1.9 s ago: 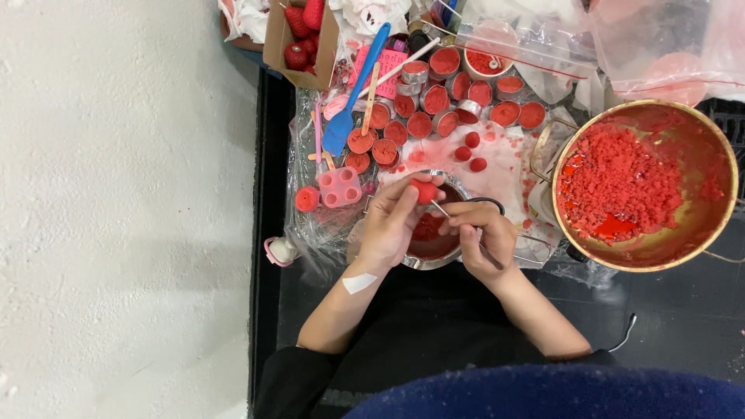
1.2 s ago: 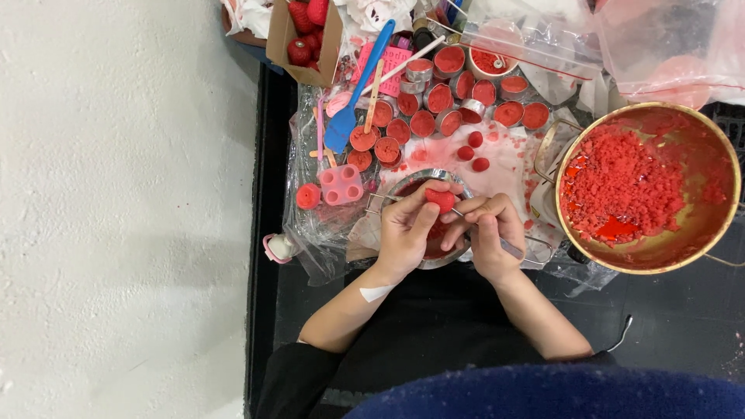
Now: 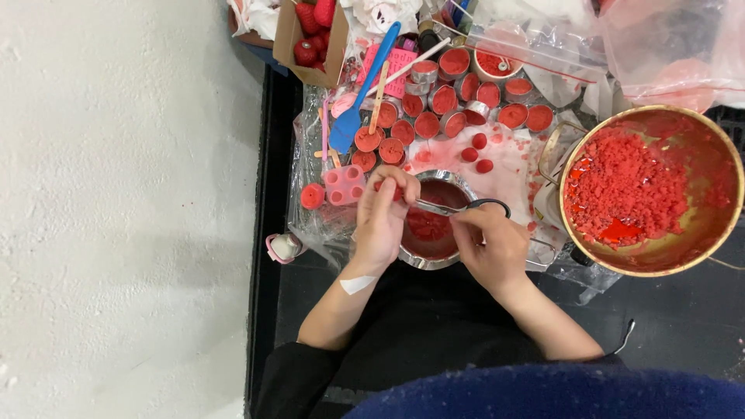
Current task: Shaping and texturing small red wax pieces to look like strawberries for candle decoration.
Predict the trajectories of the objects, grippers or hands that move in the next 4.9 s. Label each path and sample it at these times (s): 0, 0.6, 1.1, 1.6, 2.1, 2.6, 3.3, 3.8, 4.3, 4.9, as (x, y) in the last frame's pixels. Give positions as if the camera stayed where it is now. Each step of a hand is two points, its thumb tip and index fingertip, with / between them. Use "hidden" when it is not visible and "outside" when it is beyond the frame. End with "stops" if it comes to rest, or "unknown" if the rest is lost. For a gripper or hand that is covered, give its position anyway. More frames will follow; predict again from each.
red wax strawberry: (390, 189) (425, 216) (422, 206) (427, 214) (418, 199) (382, 176) (423, 204) (418, 206) (416, 206) (364, 202)
thin metal needle tool: hidden hidden hidden hidden hidden (468, 197) (471, 192) (458, 212) (462, 193) (432, 176)
left hand: (393, 185)/(404, 176) (441, 208)/(448, 231) (444, 204)/(444, 202) (447, 209)/(458, 200) (444, 193)/(456, 187) (401, 165)/(388, 147) (433, 210)/(436, 169) (427, 213)/(435, 178) (434, 203)/(434, 180) (375, 207)/(370, 189)
right hand: (453, 218)/(461, 215) (464, 235)/(454, 247) (450, 232)/(449, 226) (458, 230)/(450, 246) (454, 222)/(450, 214) (467, 213)/(464, 218) (435, 207)/(466, 211) (424, 218)/(452, 212) (445, 212)/(460, 206) (440, 171)/(443, 166)

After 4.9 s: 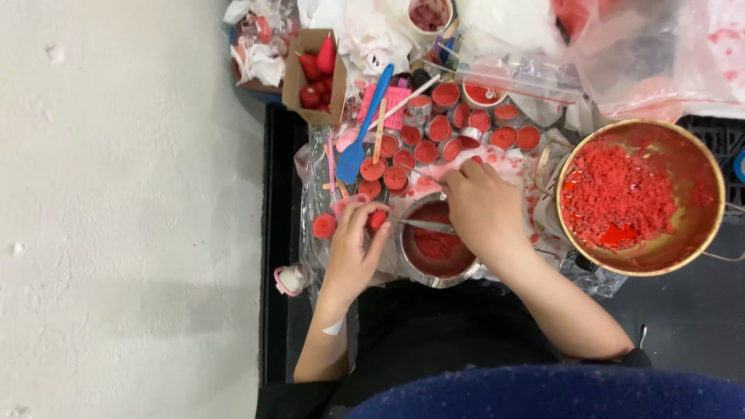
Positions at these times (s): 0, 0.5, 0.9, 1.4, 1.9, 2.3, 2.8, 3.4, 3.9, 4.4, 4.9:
red wax strawberry: (377, 219) (373, 197) (376, 190) (392, 194) (389, 186) (399, 188) (422, 200) (431, 207) (427, 209) (416, 209) (404, 200)
thin metal needle tool: (438, 193) (417, 182) stops
white candle wick with metal tab: hidden hidden hidden hidden (441, 191) (457, 215) (478, 214) (472, 217) (469, 220) (471, 223) (471, 216)
left hand: (388, 223)/(383, 207) (376, 208)/(376, 183) (364, 194)/(380, 181) (389, 202)/(393, 183) (379, 185)/(388, 175) (382, 186)/(403, 173) (418, 210)/(416, 183) (429, 217)/(431, 195) (423, 218)/(419, 191) (427, 221)/(423, 191) (416, 211)/(405, 188)
right hand: (445, 188)/(447, 183) (447, 119)/(447, 111) (446, 67)/(448, 65) (424, 42)/(432, 34) (430, 193)/(435, 180) (435, 209)/(438, 197) (449, 208)/(449, 196) (448, 211)/(463, 197) (443, 213)/(453, 207) (442, 218)/(451, 211) (450, 210)/(457, 202)

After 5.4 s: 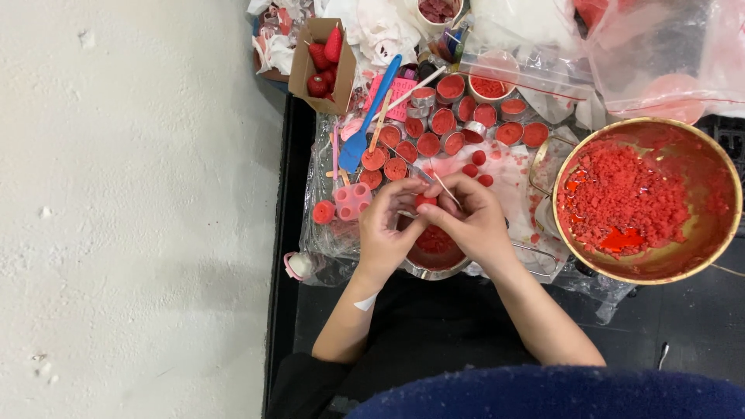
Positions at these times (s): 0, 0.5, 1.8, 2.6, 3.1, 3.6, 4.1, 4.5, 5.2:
red wax strawberry: (478, 157) (478, 157) (478, 157) (482, 148) (389, 169) (401, 196) (408, 197) stops
white candle wick with metal tab: (447, 190) (457, 184) (428, 218) (431, 207) (433, 199) (439, 208) (454, 218) stops
left hand: (430, 212)/(418, 183) (426, 212)/(417, 189) (356, 91)/(349, 76) (467, 152)/(476, 150) (376, 174)/(394, 165) (402, 205)/(412, 187) (412, 205)/(424, 190) (413, 208)/(424, 190) (416, 210)/(425, 192)
right hand: (424, 210)/(430, 197) (450, 194)/(440, 194) (430, 223)/(427, 213) (441, 219)/(447, 213) (433, 203)/(439, 194) (426, 208)/(432, 199) (430, 210)/(432, 204) stops

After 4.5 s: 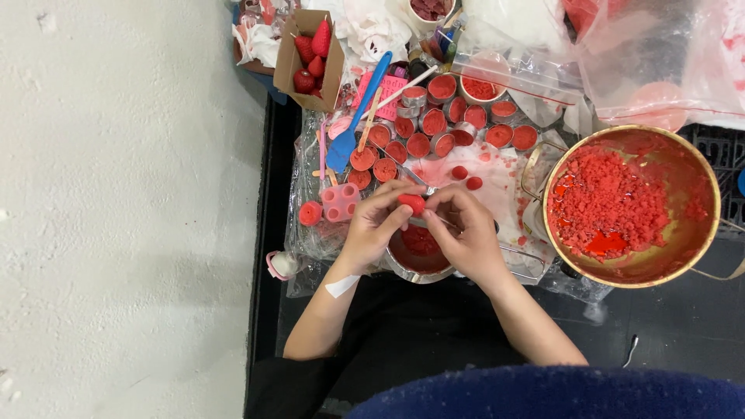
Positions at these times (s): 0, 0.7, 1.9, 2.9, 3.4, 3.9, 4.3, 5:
red wax strawberry: (411, 204) (412, 204) (412, 203) (420, 206) (429, 215) (387, 199) (348, 187) (344, 173)
white candle wick with metal tab: (448, 222) (447, 219) (446, 217) (449, 215) (438, 211) (427, 206) (421, 173) (411, 111)
left hand: (410, 210)/(421, 192) (413, 212)/(422, 194) (411, 209)/(423, 195) (422, 214)/(430, 193) (443, 222)/(438, 195) (391, 206)/(393, 184) (335, 179)/(357, 170) (331, 168)/(351, 160)
right hand: (426, 215)/(431, 208) (427, 214)/(429, 206) (429, 214)/(432, 204) (434, 211)/(435, 207) (435, 216)/(437, 202) (428, 208)/(431, 199) (426, 99)/(432, 95) (406, 156)/(409, 149)

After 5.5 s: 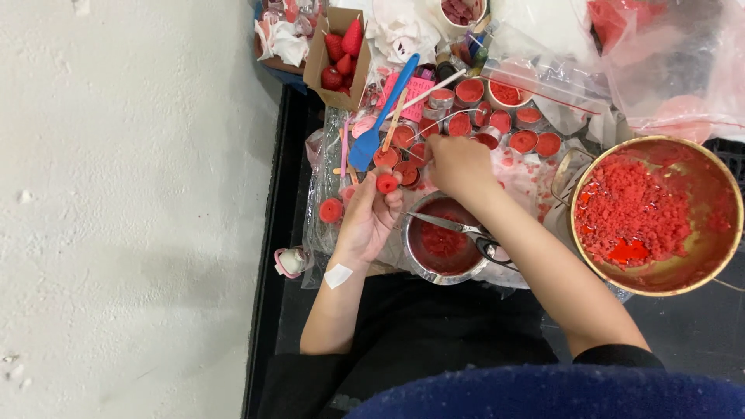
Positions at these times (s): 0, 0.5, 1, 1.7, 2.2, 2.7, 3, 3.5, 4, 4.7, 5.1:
red wax strawberry: (387, 183) (398, 180) (431, 202) (437, 215) (439, 216) (440, 218) (442, 219) (442, 218) (442, 216) (435, 209) (423, 205)
thin metal needle tool: hidden (468, 215) (488, 214) (532, 216) (529, 234) (528, 243) (527, 245) (527, 243) (529, 245) (520, 244) (538, 246)
left hand: (367, 174)/(387, 171) (380, 173)/(400, 166) (433, 214)/(435, 194) (444, 225)/(444, 206) (442, 223)/(446, 207) (444, 224)/(446, 209) (445, 228)/(445, 211) (446, 227)/(446, 209) (444, 225)/(445, 208) (445, 222)/(447, 207) (429, 211)/(429, 196)
right hand: (438, 167)/(435, 161) (477, 218)/(469, 202) (487, 258)/(477, 200) (502, 207)/(501, 197) (472, 226)/(489, 219) (467, 227)/(485, 223) (468, 225)/(485, 222) (469, 228)/(488, 225) (468, 226)/(485, 223) (464, 224)/(480, 225) (488, 222)/(502, 221)

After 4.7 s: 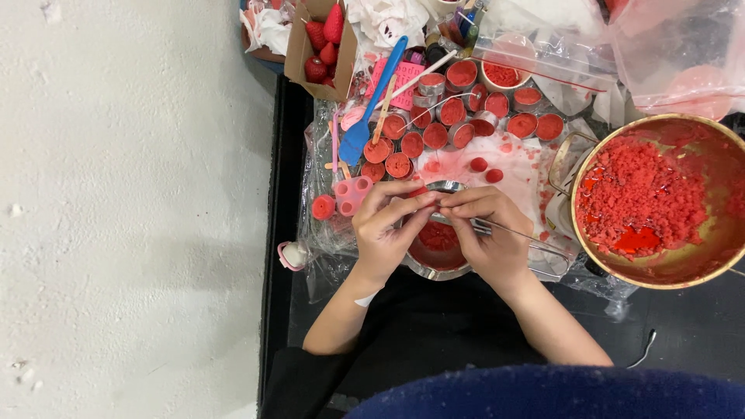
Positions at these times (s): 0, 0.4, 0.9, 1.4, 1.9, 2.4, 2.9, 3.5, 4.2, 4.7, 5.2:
red wax strawberry: (418, 194) (406, 190) (413, 191) (419, 194) (422, 194) (409, 184) (419, 187) (418, 186) (426, 200) (379, 178) (404, 204)
thin metal needle tool: (506, 229) (524, 232) (492, 191) (483, 189) (486, 180) (512, 192) (493, 226) (488, 214) (480, 187) (438, 194) hidden
left hand: (429, 207)/(429, 192) (414, 196)/(411, 181) (415, 205)/(417, 188) (417, 206)/(421, 193) (421, 209)/(425, 179) (392, 184)/(409, 170) (401, 187)/(418, 168) (418, 198)/(416, 171) (434, 214)/(423, 193) (386, 190)/(380, 167) (419, 190)/(430, 202)
right hand: (447, 209)/(463, 211) (471, 208)/(484, 206) (446, 201)/(449, 192) (434, 204)/(433, 185) (436, 201)/(439, 186) (460, 194)/(480, 177) (450, 206)/(464, 206) (445, 203)/(460, 202) (452, 194)/(464, 191) (456, 191)/(462, 186) (428, 218)/(426, 221)

